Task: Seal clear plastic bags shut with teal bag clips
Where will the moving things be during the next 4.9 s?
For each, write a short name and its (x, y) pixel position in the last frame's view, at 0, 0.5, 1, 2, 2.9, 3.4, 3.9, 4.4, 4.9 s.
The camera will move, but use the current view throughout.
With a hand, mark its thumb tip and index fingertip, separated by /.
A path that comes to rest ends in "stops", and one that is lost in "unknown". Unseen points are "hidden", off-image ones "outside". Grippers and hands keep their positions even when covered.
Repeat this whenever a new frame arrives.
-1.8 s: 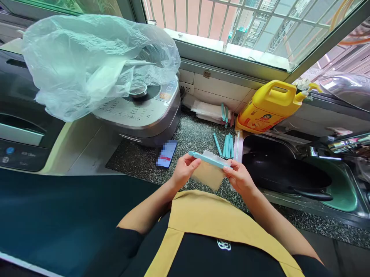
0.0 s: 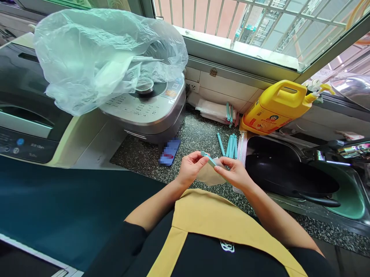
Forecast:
small folded clear plastic bag: (211, 172) (208, 169) (210, 165) (209, 159) (217, 126) (215, 111) (212, 110) stops
teal bag clip: (210, 159) (208, 155) (209, 154) (210, 151) (226, 124) (223, 111) hidden hidden hidden
large crumpled translucent plastic bag: (108, 59) (108, 59) (108, 59) (108, 59) (108, 59) (108, 59) (108, 59) (108, 59) (118, 60)
left hand: (210, 157)/(209, 157) (196, 147)/(199, 149) (203, 150)/(205, 150) (210, 145)/(206, 147) (217, 123)/(213, 128) (214, 109)/(213, 111) (210, 110)/(209, 111) (204, 83)/(202, 93) (130, 99)/(130, 87)
right hand: (213, 166)/(217, 170) (210, 162)/(214, 166) (211, 161)/(212, 164) (212, 158)/(214, 159) (223, 122)/(223, 124) (222, 110)/(223, 110) unknown

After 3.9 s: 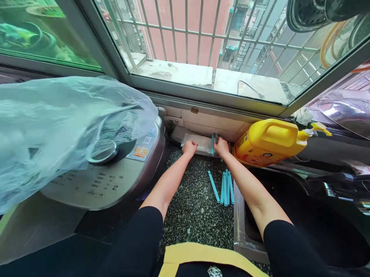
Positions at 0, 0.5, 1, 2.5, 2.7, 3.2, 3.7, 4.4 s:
clear flat plastic bag: hidden hidden hidden hidden (87, 130) (126, 132) (167, 147) outside
large crumpled translucent plastic bag: (66, 131) (66, 131) (74, 126) (75, 118) (84, 109) (62, 127) stops
left hand: (198, 145)/(198, 147) (177, 151)/(177, 159) (86, 174)/(85, 161) (50, 121)/(59, 125) (84, 134)/(81, 141) (116, 133)/(95, 142) (114, 156)/(94, 182) outside/(200, 259)

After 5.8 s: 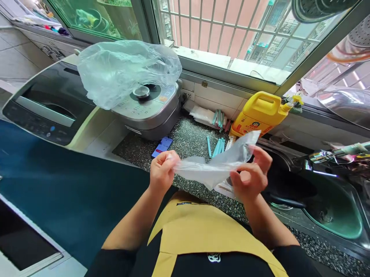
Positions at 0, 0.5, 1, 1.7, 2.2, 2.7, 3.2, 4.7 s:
clear flat plastic bag: (214, 167) (189, 158) (201, 148) (210, 140) (208, 147) (211, 137) (210, 139) (209, 158)
left hand: (175, 159)/(172, 170) (155, 135)/(152, 143) (168, 131)/(167, 132) (173, 124)/(174, 123) (203, 122)/(201, 125) (192, 110)/(189, 113) (186, 106)/(183, 110) (177, 145)/(178, 140)
right hand: (235, 169)/(237, 165) (219, 150)/(221, 155) (237, 144)/(240, 148) (246, 139)/(250, 143) (225, 161)/(236, 152) (215, 170)/(214, 173) (209, 175)/(212, 174) (245, 149)/(247, 155)

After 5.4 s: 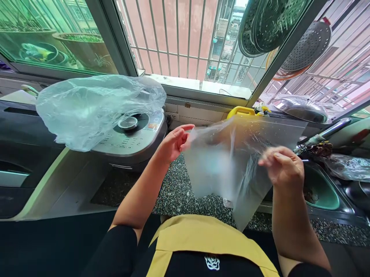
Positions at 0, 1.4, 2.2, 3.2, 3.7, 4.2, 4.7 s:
clear flat plastic bag: (234, 162) (226, 165) (224, 145) (216, 144) (214, 142) (207, 160) (209, 167)
left hand: (188, 129)/(194, 129) (183, 126)/(176, 127) (215, 136)/(202, 142) (208, 150)/(214, 151) (216, 159)/(216, 155) (200, 159)/(204, 161) (187, 156)/(188, 160)
right hand: (273, 154)/(273, 158) (251, 141)/(253, 146) (219, 162)/(219, 165) (211, 154)/(211, 159) (208, 154)/(210, 160) (235, 144)/(232, 139) (233, 138)/(240, 142)

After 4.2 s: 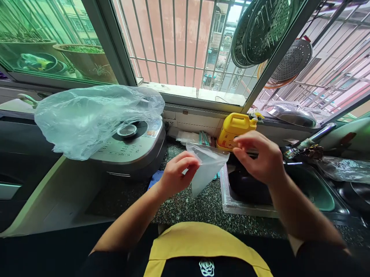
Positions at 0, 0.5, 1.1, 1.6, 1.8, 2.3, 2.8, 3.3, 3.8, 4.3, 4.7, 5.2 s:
clear flat plastic bag: (205, 165) (207, 172) (204, 174) (196, 172) (201, 181) (195, 174) (188, 175) (191, 177) (191, 167) (201, 176) (212, 154) (207, 168)
left hand: (198, 165)/(202, 167) (186, 163)/(187, 166) (179, 149)/(178, 154) (173, 146)/(171, 140) (208, 157)/(205, 149) (192, 144)/(189, 146) (187, 139)/(185, 140) (212, 143)/(209, 146) (199, 135)/(197, 138) (232, 143)/(222, 144) (177, 150)/(184, 148) (201, 153)/(196, 158)
right hand: (231, 150)/(228, 145) (229, 144)/(235, 147) (230, 160)/(235, 156) (217, 154)/(218, 158) (208, 156)/(211, 161) (224, 184)/(220, 195) (215, 193)/(218, 196) (202, 169)/(201, 160) (204, 198)/(208, 203) (210, 172)/(213, 176) (227, 164)/(228, 166) (241, 154)/(246, 140)

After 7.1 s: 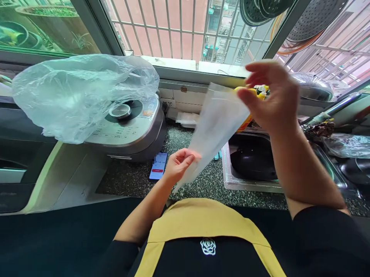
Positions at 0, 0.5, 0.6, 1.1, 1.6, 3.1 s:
clear flat plastic bag: (211, 131) (202, 133) (204, 135) (201, 143) (203, 157) (203, 165)
left hand: (196, 156)/(197, 159) (185, 149)/(186, 152) (185, 148)/(185, 152) (185, 148)/(181, 152) (182, 146)/(180, 138) (191, 145)/(189, 148)
right hand: (238, 89)/(241, 83) (214, 159)/(213, 161) (216, 160)/(217, 163) (220, 167)/(211, 158) (223, 159)/(223, 164) (224, 153)/(228, 147)

